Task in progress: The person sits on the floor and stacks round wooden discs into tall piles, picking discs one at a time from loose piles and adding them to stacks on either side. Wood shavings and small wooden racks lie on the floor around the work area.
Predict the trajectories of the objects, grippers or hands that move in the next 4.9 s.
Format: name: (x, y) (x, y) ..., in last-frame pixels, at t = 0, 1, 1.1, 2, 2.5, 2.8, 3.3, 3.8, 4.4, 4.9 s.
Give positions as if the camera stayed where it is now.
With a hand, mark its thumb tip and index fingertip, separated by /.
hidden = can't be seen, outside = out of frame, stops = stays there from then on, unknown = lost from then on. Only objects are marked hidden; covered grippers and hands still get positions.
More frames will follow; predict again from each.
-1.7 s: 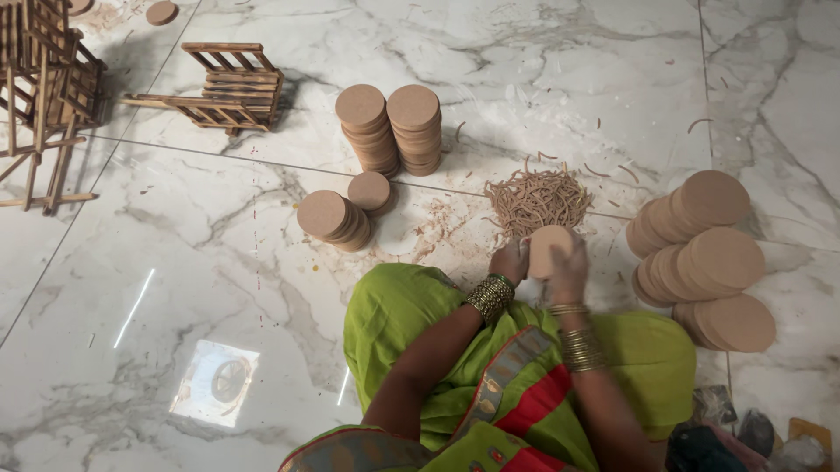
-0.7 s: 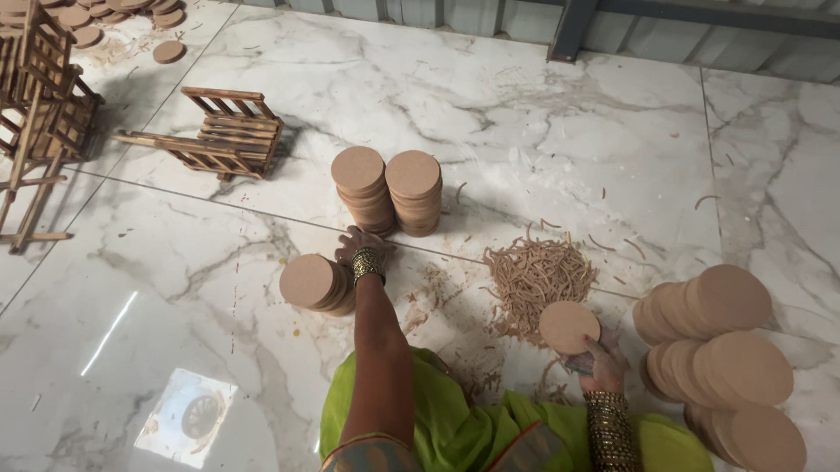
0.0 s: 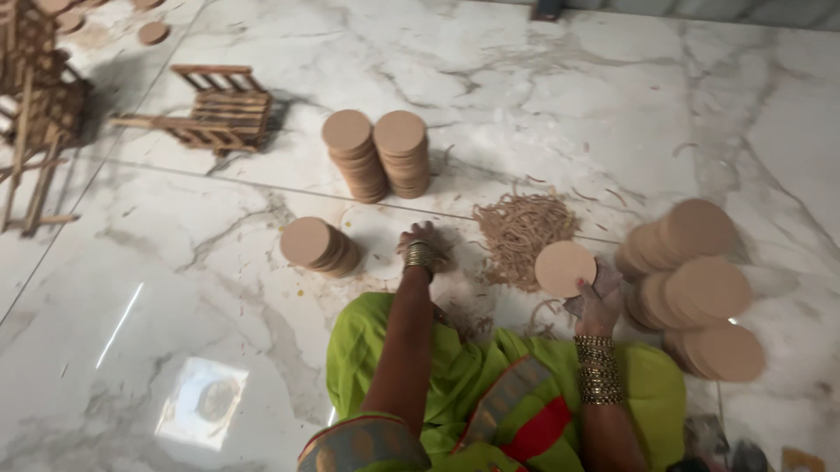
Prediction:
round tan disc: (566, 269) (766, 431) (756, 415) (756, 415) (756, 415) (756, 415) (756, 415) (756, 415) hidden hidden
round tan disc: (425, 246) (479, 304) (485, 313) (500, 340) (515, 329) (504, 318) (779, 381) (806, 462) (785, 449) (785, 449)
round tan disc: hidden (415, 281) (415, 281) (415, 281) (415, 281) (415, 281) (415, 275) (421, 282) (457, 265) (495, 299)
small dark flat scraper: (604, 282) hidden hidden hidden hidden hidden outside outside outside hidden
left hand: (452, 258)/(428, 220) (473, 267)/(479, 268) (482, 272)/(483, 270) (483, 275)/(491, 281) (494, 269)/(501, 281) (502, 272)/(508, 269) (429, 253)/(400, 242) (444, 288)/(399, 252) (449, 251)/(465, 242) (493, 276)/(499, 277)
right hand: (577, 267)/(602, 243) (816, 433)/outside outside (502, 307)/(506, 271) (515, 307)/(517, 266) (506, 305)/(507, 269) (788, 384)/outside outside (833, 450)/outside (481, 334)/(503, 295)

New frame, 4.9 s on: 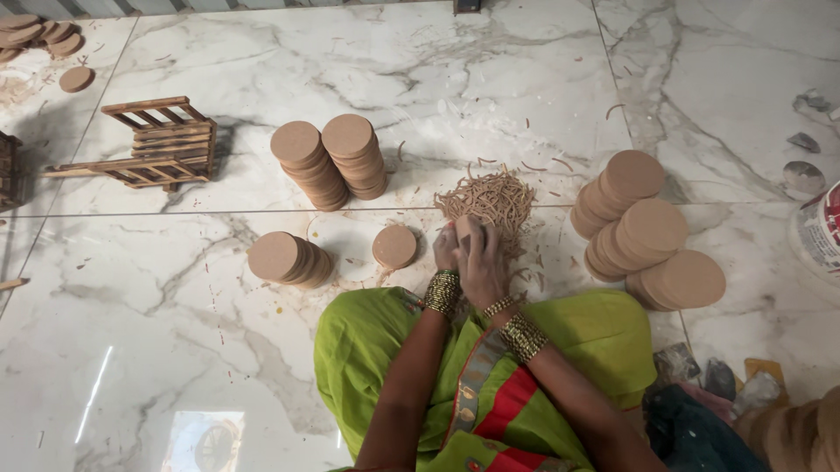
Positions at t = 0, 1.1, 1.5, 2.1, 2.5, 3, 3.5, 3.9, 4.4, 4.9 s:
round tan disc: (465, 232) (622, 247) (702, 290) (683, 279) stops
round tan disc: (395, 245) (395, 245) (399, 242) (401, 234) (457, 230) (466, 243) (437, 241) (424, 251) (437, 238) (435, 234)
left hand: (457, 206)/(462, 207) (428, 220)/(407, 213) (404, 240)/(368, 231) (427, 225)/(362, 212) (445, 213)/(449, 200) (454, 217)/(467, 218) (427, 216)/(434, 211) (426, 225)/(440, 231) (420, 215)/(440, 229) (425, 218)/(444, 225)
right hand: (454, 245)/(465, 208) (638, 244)/(669, 215) (728, 282)/(776, 268) (730, 261)/(769, 240) (531, 236)/(538, 217) (446, 242)/(463, 205) (433, 249)/(443, 208) (423, 263)/(431, 220) (432, 247)/(440, 209) (438, 238)/(441, 203)

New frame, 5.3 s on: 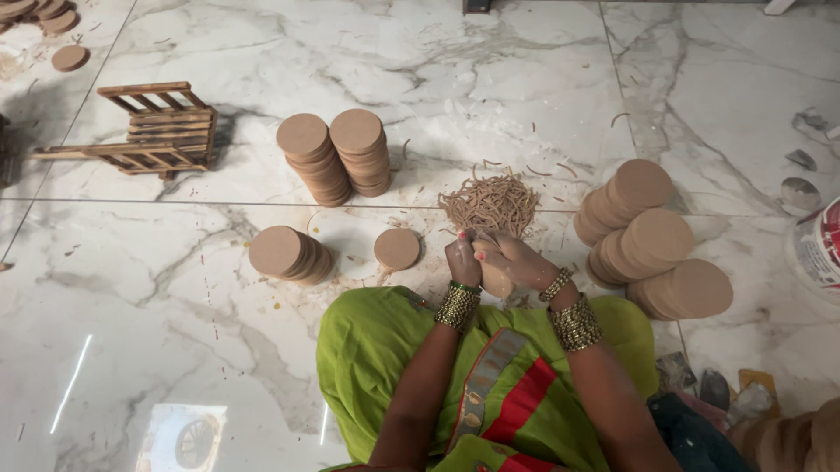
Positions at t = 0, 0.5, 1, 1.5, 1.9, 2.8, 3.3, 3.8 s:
round tan disc: (492, 267) (482, 252) (462, 247) (471, 257) (478, 266) (519, 257) (757, 303) (720, 282)
small dark flat scraper: hidden hidden hidden hidden (487, 254) (563, 258) (823, 336) (787, 300)
left hand: (460, 222)/(479, 233) (453, 226)/(476, 234) (458, 218)/(464, 227) (452, 226)/(474, 235) (444, 224)/(473, 237) (460, 219)/(474, 227) (442, 237)/(395, 217) (450, 242)/(409, 212)
right hand: (473, 249)/(469, 227) (469, 263)/(467, 229) (470, 263)/(468, 227) (466, 267)/(476, 231) (464, 260)/(463, 238) (548, 247)/(565, 227) (799, 302)/outside (754, 283)/(793, 273)

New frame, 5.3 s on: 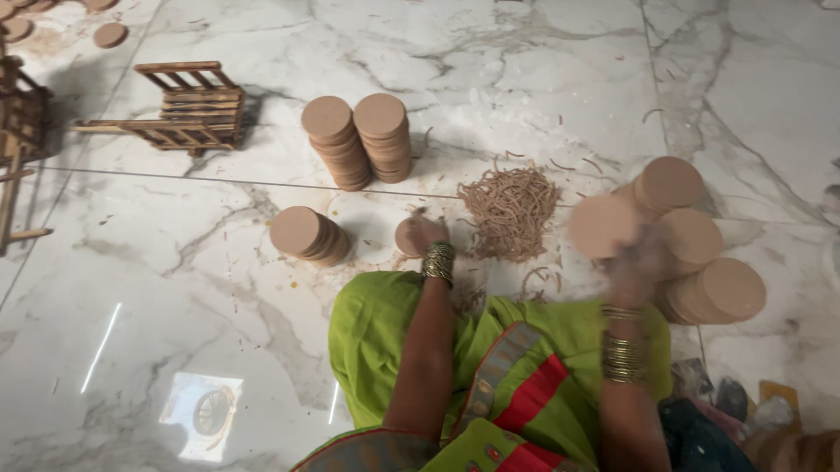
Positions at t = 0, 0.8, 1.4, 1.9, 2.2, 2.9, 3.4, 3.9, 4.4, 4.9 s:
round tan disc: (604, 227) (748, 284) (750, 299) (750, 299) (750, 299) hidden hidden hidden hidden hidden
round tan disc: (415, 237) (444, 239) (493, 244) (502, 250) (504, 245) (755, 304) (755, 284) stops
round tan disc: (294, 229) (294, 229) (294, 229) (294, 229) (294, 229) (294, 229) (294, 229) (311, 227) (487, 232) (462, 236)
small dark flat scraper: hidden hidden hidden hidden hidden hidden (815, 298) (597, 250) (513, 254) hidden
left hand: (437, 207)/(425, 207) (469, 248)/(432, 222) (484, 206)/(508, 220) (475, 208)/(498, 219) (462, 206)/(482, 219) (467, 211)/(481, 210) (363, 196)/(339, 183) (352, 214)/(289, 190) (474, 197)/(497, 208) (442, 204)/(473, 196)
right hand: (614, 239)/(646, 209) (755, 285)/(797, 274) (576, 252)/(591, 231) (483, 238)/(486, 210) (519, 239)/(540, 207) (778, 306)/(835, 299) (787, 286)/(831, 275) (588, 254)/(602, 224) (504, 252)/(511, 220) (470, 242)/(466, 210)

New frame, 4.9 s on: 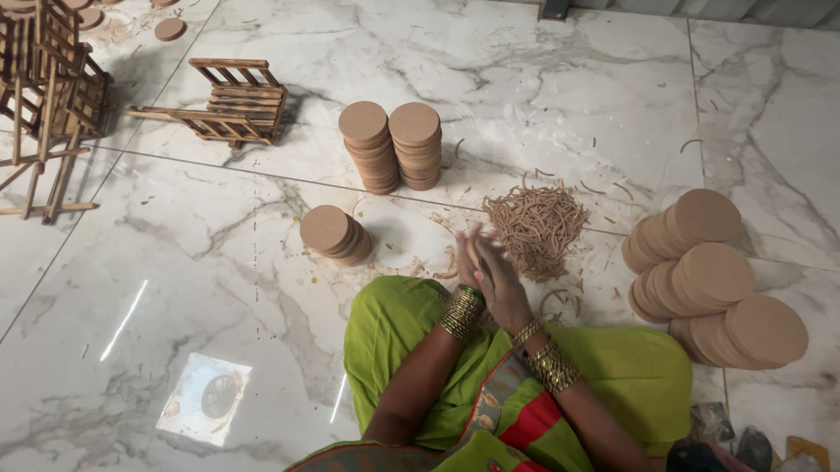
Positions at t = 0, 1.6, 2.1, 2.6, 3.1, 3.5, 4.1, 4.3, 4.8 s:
round tan disc: (472, 256) (781, 350) (798, 350) stops
round tan disc: (324, 227) (380, 217) (493, 263) (515, 275) (829, 378) (760, 295) (744, 289) stops
round tan disc: hidden (329, 243) (329, 243) (329, 243) (329, 243) (335, 241) (447, 220) (525, 275) (539, 268)
small dark flat scraper: hidden hidden hidden hidden outside hidden hidden hidden (545, 270)
left hand: (453, 222)/(486, 217) (390, 188)/(364, 171) (485, 237)/(494, 244) (482, 224)/(483, 224) (359, 247)/(300, 211) (371, 240)/(314, 204) (471, 232)/(468, 211) (519, 238)/(548, 257) (539, 241)/(561, 244)
right hand: (477, 264)/(476, 230) (776, 327)/(801, 320) (486, 268)/(501, 236) (529, 280)/(547, 251) (832, 393)/outside (783, 307)/(831, 288) (701, 273)/(714, 264) (558, 275)/(570, 259) (525, 265)/(540, 230)

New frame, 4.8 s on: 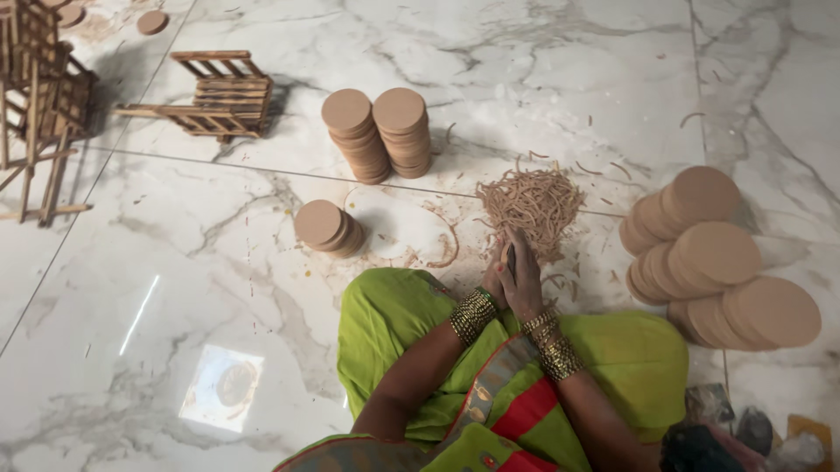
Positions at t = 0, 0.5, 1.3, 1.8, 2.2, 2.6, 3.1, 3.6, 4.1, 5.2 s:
round tan disc: (508, 258) (511, 264) (697, 209) (708, 211) (708, 211) (708, 211) (708, 211) (708, 211) (708, 211) hidden
round tan disc: (318, 222) (318, 222) (318, 222) (318, 222) (309, 233) (324, 214) (481, 264) (453, 250) (661, 253) (690, 200)
small dark flat scraper: (512, 261) (541, 265) hidden hidden (601, 259) (593, 265) hidden hidden hidden (707, 254)
left hand: (508, 230)/(534, 232) (487, 220)/(484, 224) (482, 238)/(473, 229) (415, 198)/(391, 180) (354, 239)/(299, 198) (368, 210)/(303, 182) (472, 241)/(491, 215) (458, 227)/(441, 199) (477, 241)/(468, 220) (341, 236)/(282, 199)
right hand: (491, 256)/(508, 219) (527, 256)/(535, 234) (725, 188)/(768, 167) (757, 221)/(787, 194) (600, 256)/(602, 233) (585, 259)/(590, 237) (452, 277)/(448, 245) (459, 266)/(460, 230) (684, 259)/(717, 245) (687, 261)/(713, 234)

